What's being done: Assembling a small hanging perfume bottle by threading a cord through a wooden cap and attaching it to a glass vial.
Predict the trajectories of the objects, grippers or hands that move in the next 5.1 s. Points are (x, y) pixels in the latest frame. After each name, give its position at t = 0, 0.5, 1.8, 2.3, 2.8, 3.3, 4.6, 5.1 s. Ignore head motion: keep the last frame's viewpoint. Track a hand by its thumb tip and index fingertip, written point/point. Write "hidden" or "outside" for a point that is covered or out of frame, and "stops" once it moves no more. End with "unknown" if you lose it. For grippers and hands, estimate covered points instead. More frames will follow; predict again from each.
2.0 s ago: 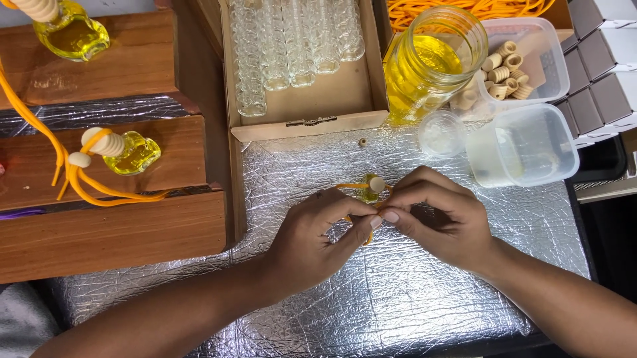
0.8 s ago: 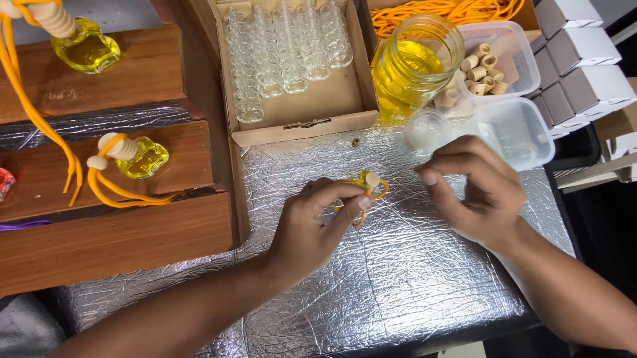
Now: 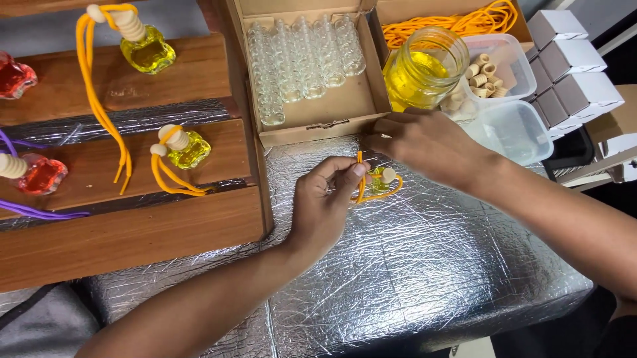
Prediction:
orange cord: (361, 191) (369, 193) (400, 187) (396, 191) (395, 187) (393, 186) (391, 186) (388, 206)
small wooden bead: (382, 146) (406, 155) (408, 190) (402, 201) (402, 203) (404, 213) (401, 203) (405, 203)
left hand: (362, 168)/(368, 170) (368, 176)/(373, 175) (404, 211)/(403, 213) (399, 208)/(399, 209) (397, 210)/(399, 203) (393, 210)/(396, 206) (397, 210)/(397, 203) (401, 210)/(403, 187)
right hand: (389, 147)/(372, 151) (413, 154)/(398, 152) (420, 192)/(407, 180) (411, 207)/(405, 190) (410, 212)/(404, 191) (407, 223)/(404, 201) (421, 202)/(413, 189) (414, 209)/(414, 197)

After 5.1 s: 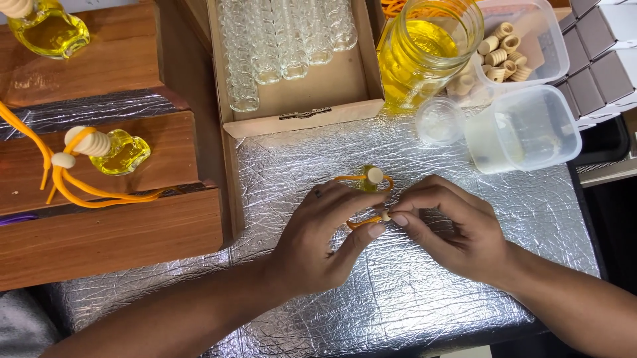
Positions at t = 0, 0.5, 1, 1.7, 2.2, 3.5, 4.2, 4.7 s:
orange cord: (362, 222) (372, 222) (417, 219) (383, 235) (378, 231) (385, 183) (385, 190) (391, 197)
small wooden bead: (385, 216) (386, 222) (379, 207) (374, 184) stops
left hand: (377, 229)/(384, 197) (389, 230)/(387, 212) (384, 220)/(381, 205) (364, 212)/(372, 161) (357, 214)/(359, 207) (345, 193)/(337, 198) (344, 199)/(339, 207) (365, 202)/(359, 193)
right hand: (397, 222)/(397, 208) (405, 228)/(405, 214) (471, 244)/(470, 237) (435, 231)/(423, 232) (380, 225)/(382, 224) (409, 196)/(409, 192) (412, 199)/(408, 198) (389, 214)/(383, 191)

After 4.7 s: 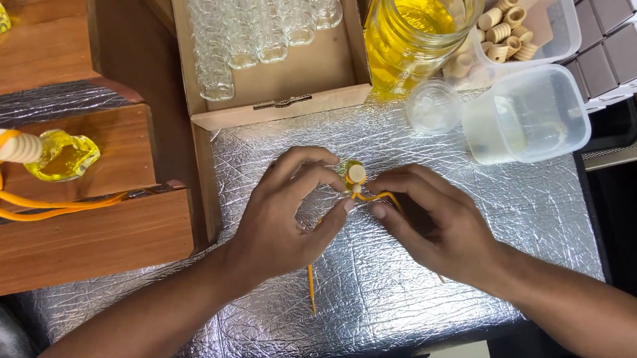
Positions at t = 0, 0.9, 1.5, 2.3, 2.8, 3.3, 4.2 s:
small yellow perfume bottle with wooden cap: (352, 174) (341, 195) (345, 194) (345, 188) (353, 178) (354, 172) (353, 168)
orange cord: (376, 197) (363, 229) (385, 223) (396, 233) (405, 243) (367, 228) (365, 184)
small wooden bead: (356, 189) (356, 202) (362, 193) (358, 193) (360, 191) (359, 184) (359, 184)
left hand: (348, 203)/(341, 192) (343, 213)/(346, 186) (349, 210)/(354, 184) (334, 204)/(352, 179) (342, 196)/(340, 188) (361, 218)/(356, 195) (341, 193)/(343, 197)
right hand: (375, 214)/(368, 189) (359, 224)/(356, 184) (362, 213)/(361, 184) (367, 210)/(360, 186) (369, 212)/(370, 198) (367, 215)/(354, 207) (376, 190)/(371, 205)

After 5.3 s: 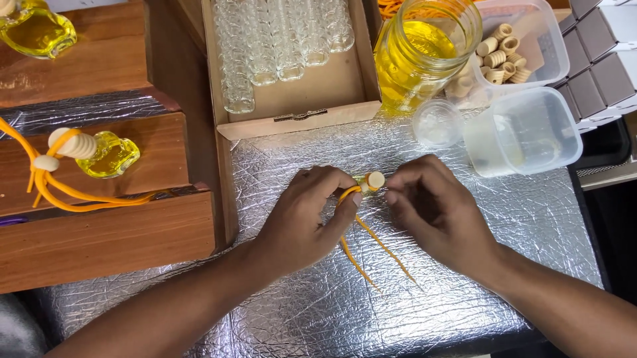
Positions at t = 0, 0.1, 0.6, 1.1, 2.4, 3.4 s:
small yellow perfume bottle with wooden cap: (370, 183) (372, 183) (379, 175) (380, 176) (345, 141) (345, 141)
orange cord: (355, 219) (356, 219) (319, 156) (279, 146) stops
small wooden bead: (364, 187) (366, 189) (373, 176) stops
left hand: (358, 199)/(355, 201) (359, 200)/(356, 202) (301, 163)/(287, 147) (359, 227)/(361, 227) (363, 209)/(330, 146) (363, 210)/(327, 147)
right hand: (391, 201)/(389, 188) (378, 209)/(377, 164) (388, 192)/(383, 166) (388, 198)/(400, 187) (367, 208)/(360, 153) (364, 212)/(355, 161)

